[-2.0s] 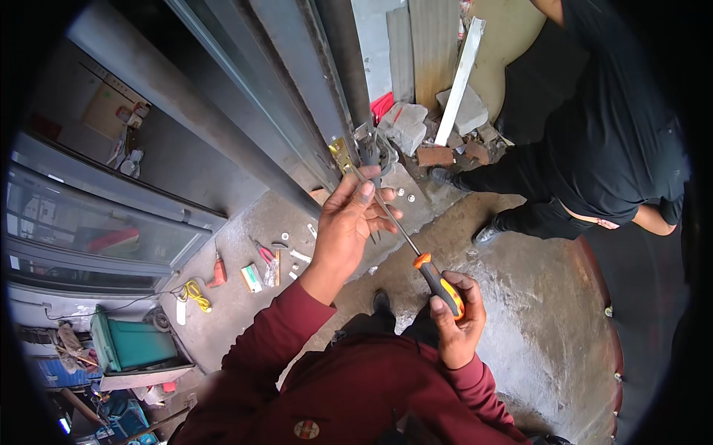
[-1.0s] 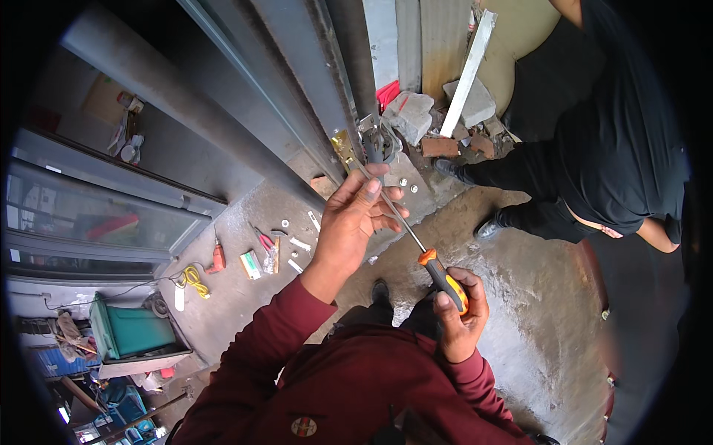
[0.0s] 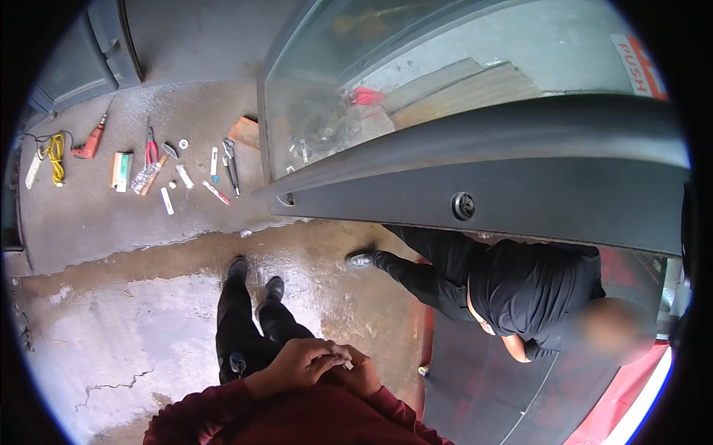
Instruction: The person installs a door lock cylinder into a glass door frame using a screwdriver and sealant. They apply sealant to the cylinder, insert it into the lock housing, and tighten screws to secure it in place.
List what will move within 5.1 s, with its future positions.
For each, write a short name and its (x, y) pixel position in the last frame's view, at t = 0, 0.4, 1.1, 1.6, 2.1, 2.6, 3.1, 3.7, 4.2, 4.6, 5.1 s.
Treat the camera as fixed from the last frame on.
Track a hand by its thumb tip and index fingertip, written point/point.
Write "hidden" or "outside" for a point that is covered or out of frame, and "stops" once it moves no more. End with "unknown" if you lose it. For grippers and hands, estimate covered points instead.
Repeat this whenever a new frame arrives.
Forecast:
orange and black screwdriver: (338, 358) (327, 341) (237, 379) (183, 393) (270, 344) (332, 223) (318, 133) (308, 162) (395, 303) (371, 330) (308, 391)
plastic syringe: hidden hidden hidden hidden hidden hidden hidden (315, 151) (404, 291) (405, 323) (349, 396)
left hand: (336, 359)/(344, 358) (331, 349)/(334, 348) (242, 373)/(253, 378) (190, 386)/(200, 382) (264, 342)/(281, 341) (338, 225)/(336, 225) (317, 139)/(311, 135) (318, 156)/(307, 161) (405, 307)/(398, 301) (404, 326)/(401, 321) (335, 364)/(349, 370)
right hand: (326, 365)/(329, 351) (318, 372)/(315, 359) (321, 366)/(318, 351) (247, 352)/(249, 339) (298, 345)/(295, 344) (342, 349)/(338, 349) (347, 341)/(345, 341) (346, 325)/(341, 328) (409, 292)/(403, 288) (408, 329)/(403, 323) (372, 423)/(360, 386)

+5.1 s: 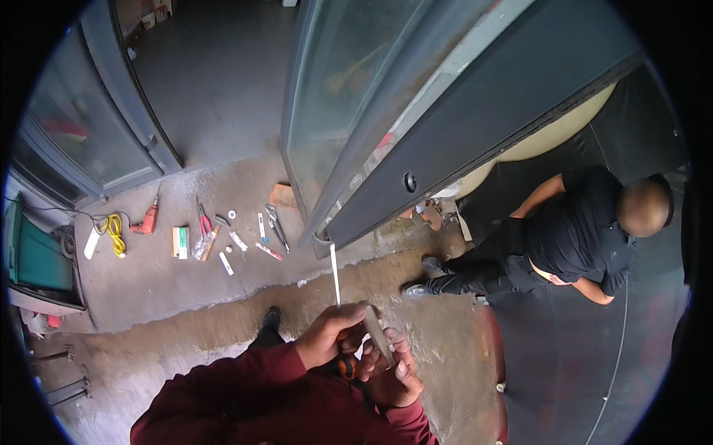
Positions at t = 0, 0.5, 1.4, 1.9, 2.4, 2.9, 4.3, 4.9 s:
orange and black screwdriver: (342, 339) (297, 316) (228, 329) (221, 312) (217, 305) hidden (212, 298) (207, 294)
plastic syringe: (379, 337) (382, 288) (386, 150) (391, 147) (393, 151) (386, 145) (397, 154) (396, 146)
left hand: (360, 305)/(379, 317) (311, 326)/(322, 326) (225, 331)/(225, 332) (218, 317)/(219, 318) (217, 307)/(219, 311) unknown
right hand: (406, 365)/(389, 329) (350, 350)/(377, 303) (362, 174)/(390, 157) (369, 168)/(396, 153) (363, 180)/(385, 162) (357, 168)/(386, 155) (372, 175)/(398, 171) (381, 155)/(391, 162)

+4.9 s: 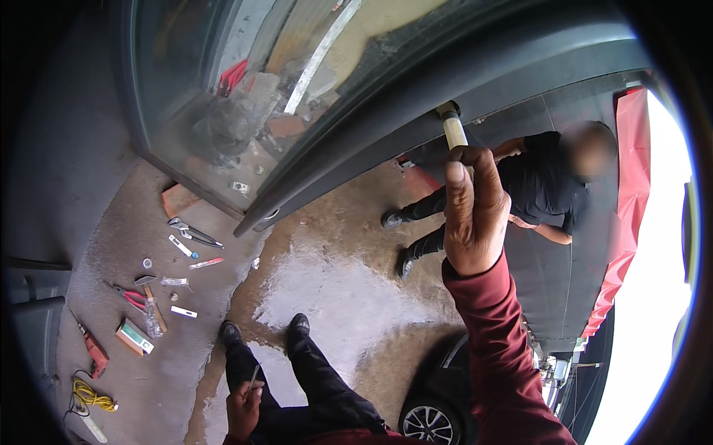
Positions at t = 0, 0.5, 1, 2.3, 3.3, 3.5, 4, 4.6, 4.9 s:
orange and black screwdriver: (250, 389) (247, 390) (245, 390) (242, 391) (225, 395) (222, 395) (226, 394) (425, 325) (426, 338)
plastic syringe: (457, 142) (457, 146) (459, 147) (458, 150) (452, 161) (448, 163) (441, 247) (428, 284) (415, 310)
left hand: (259, 390)/(262, 388) (256, 390)/(259, 389) (255, 390)/(258, 389) (251, 394)/(253, 392) (236, 398)/(238, 392) (235, 400)/(236, 393) (240, 397)/(240, 388) (423, 291)/(410, 284) (421, 317)/(408, 306)
right hand: (447, 166)/(448, 163) (437, 168)/(448, 165) (441, 167)/(452, 167) (475, 177)/(467, 150) (431, 201)/(437, 162) (420, 200)/(434, 165) (436, 283)/(428, 268) (453, 313)/(447, 302) (459, 173)/(443, 172)

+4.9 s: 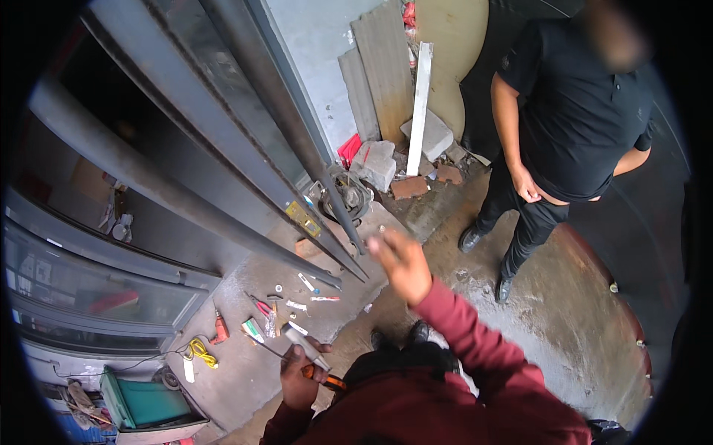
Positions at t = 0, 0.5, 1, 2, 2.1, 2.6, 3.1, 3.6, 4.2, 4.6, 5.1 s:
orange and black screwdriver: (306, 370) (297, 384) (349, 381) (362, 375) (361, 375) (360, 377) (358, 376) (377, 332) (350, 312) (366, 309) (390, 305)
plastic syringe: (305, 346) (290, 362) (334, 360) (348, 356) (347, 356) (347, 357) (345, 355) (365, 312) (355, 290) (380, 263) (362, 228)
bunch of keys: (315, 191) (327, 200) (321, 199) (317, 198) (317, 199) (317, 199) (318, 196) hidden hidden hidden hidden
left hand: (293, 347)/(314, 345) (284, 366)/(304, 358) (332, 365)/(346, 352) (349, 360)/(359, 346) (349, 359)/(358, 347) (348, 360)/(359, 348) (346, 358)/(357, 347) (366, 316)/(367, 305) (357, 296)/(377, 285) (375, 321)/(363, 287) (406, 297)/(351, 246)
right hand: (371, 246)/(369, 244) (317, 185)/(326, 197) (319, 205)/(323, 202) (312, 195)/(318, 199) (307, 195)/(320, 201) (314, 196)/(321, 188) (313, 188)/(315, 194) (382, 241)/(377, 238) (387, 332)/(362, 309) (414, 243)/(396, 261) (400, 194)/(379, 220)

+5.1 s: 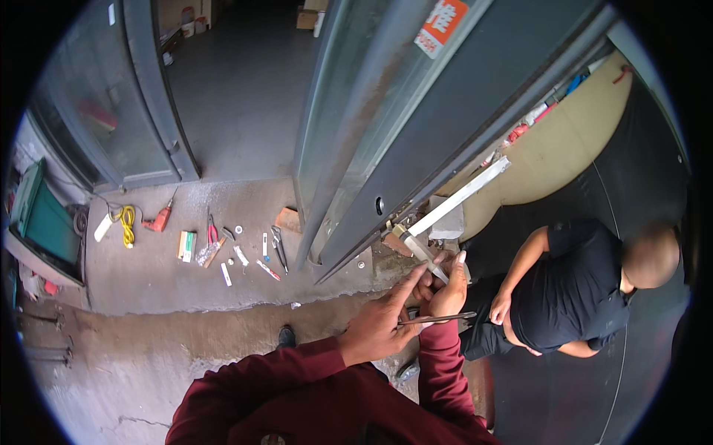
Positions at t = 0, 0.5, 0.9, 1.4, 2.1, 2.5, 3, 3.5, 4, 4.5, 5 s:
orange and black screwdriver: (410, 322) (421, 314) stops
left hand: (420, 323)/(420, 262) (434, 316)/(424, 254) (436, 316)/(426, 254) (439, 314)/(425, 255) (441, 313)/(425, 254) (441, 313)/(425, 253) (436, 311)/(427, 253) (435, 310)/(425, 252) unknown
right hand: (467, 254)/(437, 259) (472, 241)/(442, 250) (475, 238)/(445, 248) (477, 236)/(444, 248) (478, 234)/(444, 247) (477, 234)/(444, 247) (476, 236)/(441, 243) (475, 234)/(441, 246) (475, 236)/(441, 246) stops

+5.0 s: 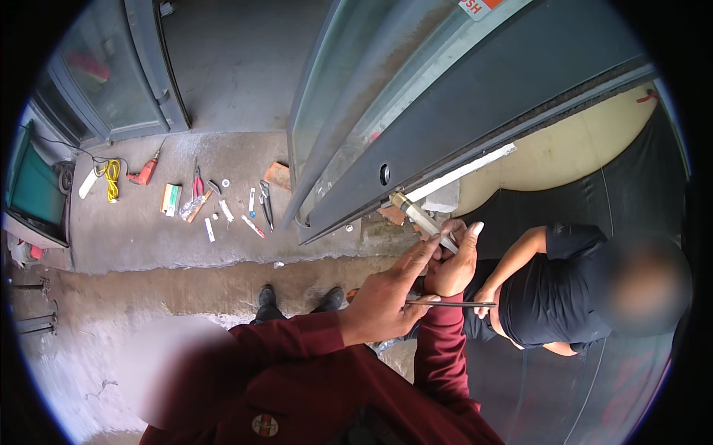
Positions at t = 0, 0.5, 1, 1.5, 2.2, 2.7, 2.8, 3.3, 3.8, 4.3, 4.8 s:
orange and black screwdriver: (419, 303) (418, 303) (418, 302) (418, 302) (381, 306) (322, 298) (320, 302) (344, 347) (339, 348) (343, 355) (343, 357)
plastic syringe: (423, 221) (423, 222) (422, 221) (422, 222) (416, 240) (337, 273) (329, 279) (338, 320) (331, 318) (333, 326) (336, 328)
left hand: (428, 299)/(432, 236) (432, 298)/(436, 232) (431, 299)/(435, 234) (432, 299)/(435, 235) (411, 293)/(413, 256) (333, 276)/(346, 276) (326, 279)/(336, 279) (340, 329)/(341, 312) (335, 328)/(336, 311) (337, 335)/(338, 318) (338, 335)/(341, 319)
right hand: (484, 226)/(444, 229) (483, 225)/(443, 230) (481, 223)/(443, 229) (481, 225)/(443, 232) (465, 257)/(430, 260) (411, 264)/(409, 253) (425, 227)/(420, 221) (407, 177)/(403, 172) (393, 160)/(392, 183) (396, 159)/(403, 180) (393, 153)/(397, 175)

